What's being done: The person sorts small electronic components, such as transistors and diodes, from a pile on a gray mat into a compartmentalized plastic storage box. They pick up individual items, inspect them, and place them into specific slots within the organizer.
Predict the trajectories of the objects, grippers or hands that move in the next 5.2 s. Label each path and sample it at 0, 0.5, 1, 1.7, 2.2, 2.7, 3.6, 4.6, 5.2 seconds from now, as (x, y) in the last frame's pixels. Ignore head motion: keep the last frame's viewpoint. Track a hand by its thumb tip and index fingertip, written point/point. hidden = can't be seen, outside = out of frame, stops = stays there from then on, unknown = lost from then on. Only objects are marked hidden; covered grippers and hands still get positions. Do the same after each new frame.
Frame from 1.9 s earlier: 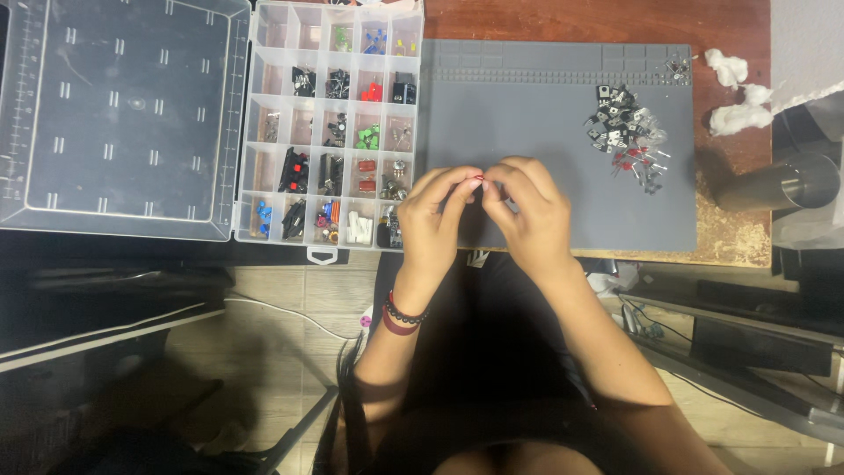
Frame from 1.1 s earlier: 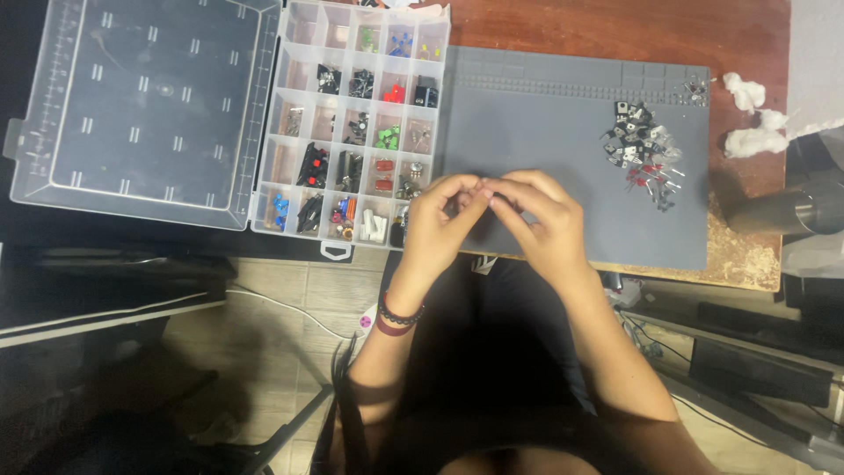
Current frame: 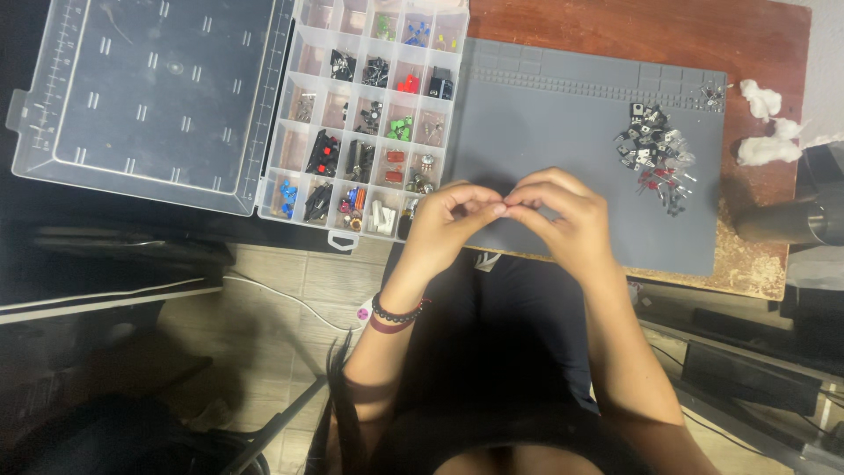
red LED: (505, 205) (510, 191) (512, 191) (497, 188) (360, 27) hidden hidden hidden hidden
left hand: (504, 209)/(504, 201) (504, 189)/(509, 188) (508, 192)/(508, 189) (492, 190)/(494, 191) (472, 196)/(477, 204) (435, 187)/(440, 194) (556, 209)/(559, 211) (542, 204)/(542, 206) (550, 199)/(553, 194)
right hand: (503, 208)/(505, 201) (516, 189)/(514, 187) (518, 185)/(512, 192) (508, 184)/(503, 184) (366, 33)/(360, 31) (337, 11)/outside (665, 204)/(684, 191) (659, 190)/(663, 185) (653, 177)/(655, 171)

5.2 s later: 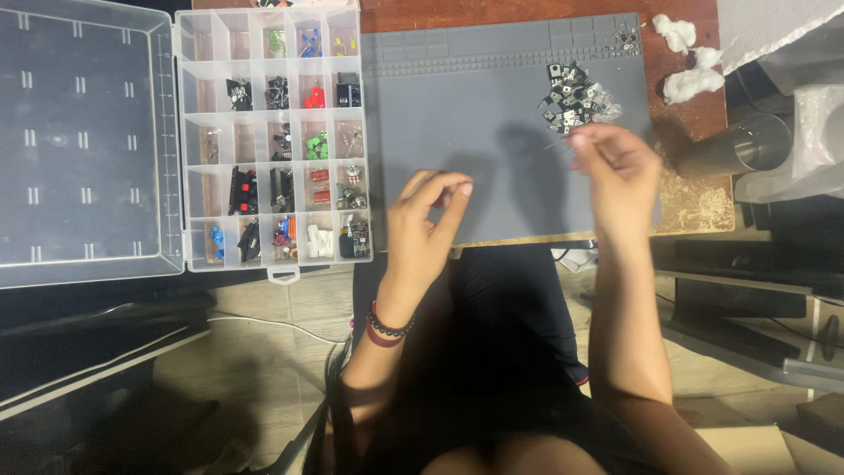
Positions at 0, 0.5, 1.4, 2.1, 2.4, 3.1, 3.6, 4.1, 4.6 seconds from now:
red LED: (572, 137) (460, 166) (439, 165) (445, 171) (444, 166) (426, 168) (439, 168) (440, 165) (379, 173)
left hand: (467, 188)/(469, 183) (455, 179)/(453, 166) (431, 178)/(440, 169) (439, 182)/(444, 175) (435, 186)/(439, 179) (424, 181)/(422, 175) (430, 186)/(427, 180) (402, 180)/(404, 173) (382, 183)/(382, 183)
right hand: (574, 138)/(575, 132) (459, 158)/(461, 155) (451, 161)/(437, 157) (448, 161)/(445, 163) (449, 154)/(448, 156) (428, 166)/(428, 162) (439, 153)/(437, 163) (453, 151)/(451, 170) (379, 167)/(386, 172)

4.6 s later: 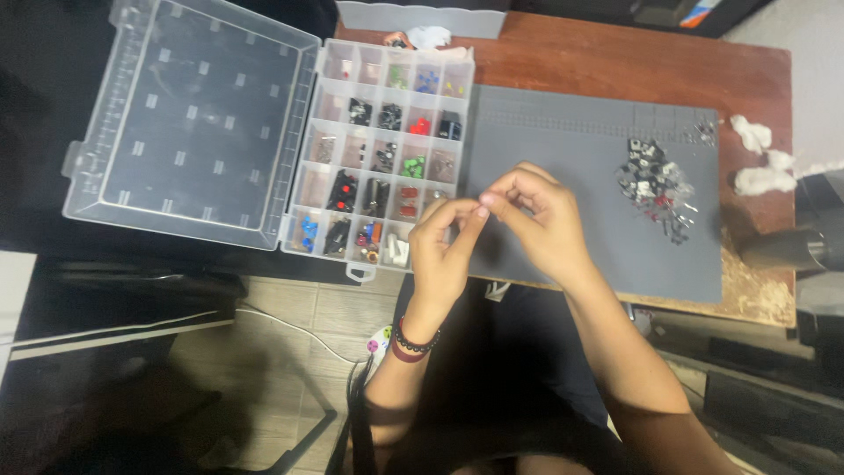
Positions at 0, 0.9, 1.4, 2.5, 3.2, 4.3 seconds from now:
red LED: (483, 201) (443, 113) (339, 70) hidden hidden hidden
left hand: (485, 209)/(485, 210) (484, 218)/(482, 220) (443, 221)/(445, 225) (532, 230)/(533, 230) (574, 234)/(570, 235) (562, 232)/(558, 234)
right hand: (484, 195)/(488, 201) (446, 117)/(447, 109) (334, 60)/(330, 61) (680, 161)/(685, 165) (646, 226)/(660, 212) (664, 220)/(667, 212)

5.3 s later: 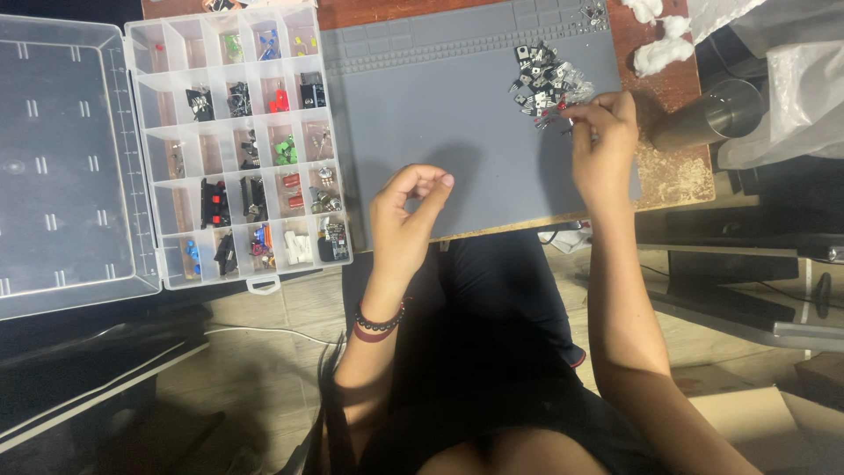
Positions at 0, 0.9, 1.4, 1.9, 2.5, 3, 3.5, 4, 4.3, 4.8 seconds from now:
red LED: (561, 110) (563, 108) (452, 147) (411, 150) (392, 159) (393, 171) (369, 172) (355, 173) (344, 186) (339, 196)
left hand: (449, 179)/(446, 180) (457, 179)/(455, 179) (446, 167)/(442, 149) (387, 164)/(390, 159) (396, 172)/(390, 152) (394, 176)/(391, 163) (376, 174)/(380, 164) (361, 181)/(357, 167) (364, 196)/(355, 181) (355, 200)/(347, 200)
right hand: (586, 119)/(569, 116) (570, 114)/(570, 102) (454, 149)/(455, 131) (401, 165)/(410, 125) (393, 173)/(393, 166) (392, 179)/(392, 175) (380, 185)/(372, 184) (380, 168)/(377, 158) (341, 192)/(336, 179) (333, 197)/(331, 193)

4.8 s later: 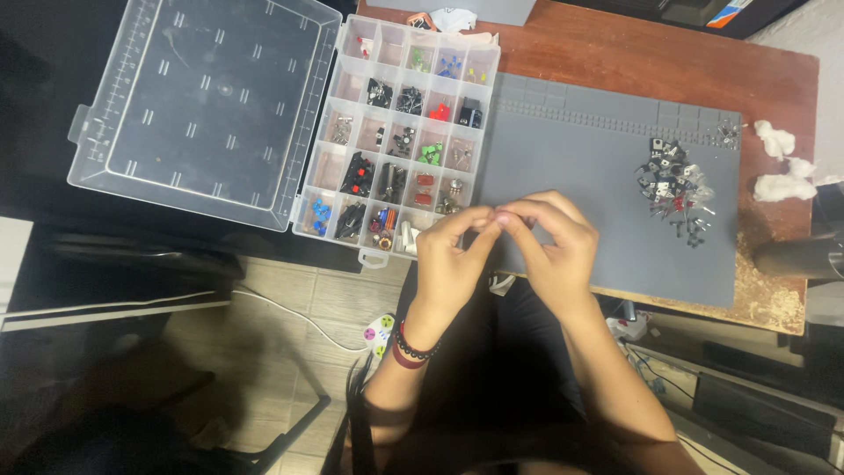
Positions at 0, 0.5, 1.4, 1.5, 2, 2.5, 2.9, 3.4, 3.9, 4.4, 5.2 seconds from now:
red LED: (497, 212) (496, 203) (540, 192) (525, 199) (533, 211) (541, 213) (541, 207) (507, 191) (504, 192) (501, 194) (395, 47)
left hand: (506, 221)/(500, 218) (493, 213)/(500, 207) (493, 211)/(502, 203) (505, 211)/(511, 202) (529, 218)/(533, 212) (534, 216)/(539, 219) (516, 214)/(524, 218) (503, 200)/(505, 185) (505, 203)/(503, 192) (496, 201)/(498, 196) (444, 203)/(442, 201)
right hand: (498, 211)/(498, 207) (492, 206)/(498, 201) (547, 191)/(543, 188) (534, 200)/(529, 195) (522, 215)/(527, 195) (537, 211)/(536, 205) (546, 197)/(535, 203) (513, 192)/(509, 188) (504, 197)/(507, 182) (507, 187)/(503, 183) (396, 58)/(395, 42)

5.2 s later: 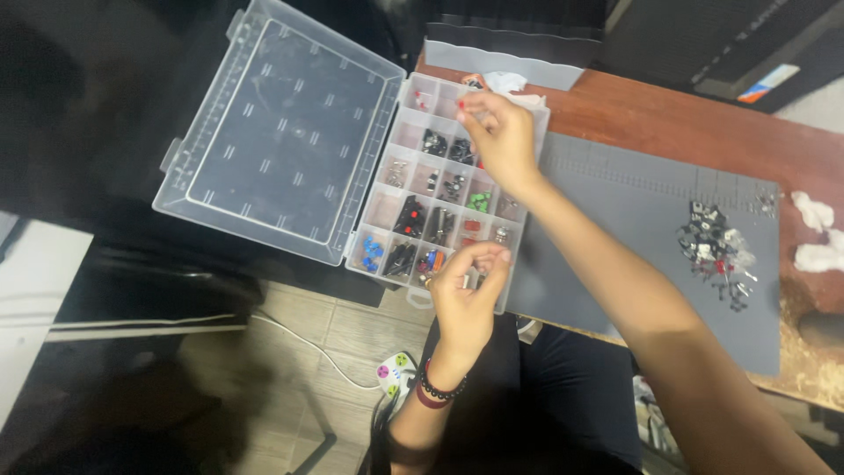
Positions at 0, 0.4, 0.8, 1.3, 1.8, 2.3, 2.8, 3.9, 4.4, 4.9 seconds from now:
red LED: (462, 106) (428, 77) hidden hidden hidden hidden hidden hidden hidden hidden
red LED: hidden hidden hidden hidden (728, 267) (728, 267) (725, 266) (662, 253) (589, 246) (587, 246)
left hand: (506, 254)/(504, 252) (475, 245)/(477, 245) (496, 248)/(498, 247) (557, 256)/(560, 254) (603, 256)/(603, 256) (616, 261)/(615, 263) (613, 262)/(612, 262) (626, 269)/(620, 236) (594, 261)/(588, 246) (582, 252)/(584, 245)
right hand: (462, 115)/(462, 101) (423, 83)/(429, 79) (429, 94)/(428, 70) (695, 190)/(701, 189) (743, 289)/(754, 279) (716, 278)/(731, 272) (721, 275)/(725, 273) (648, 267)/(650, 261) (578, 258)/(576, 252) (599, 265)/(598, 263)

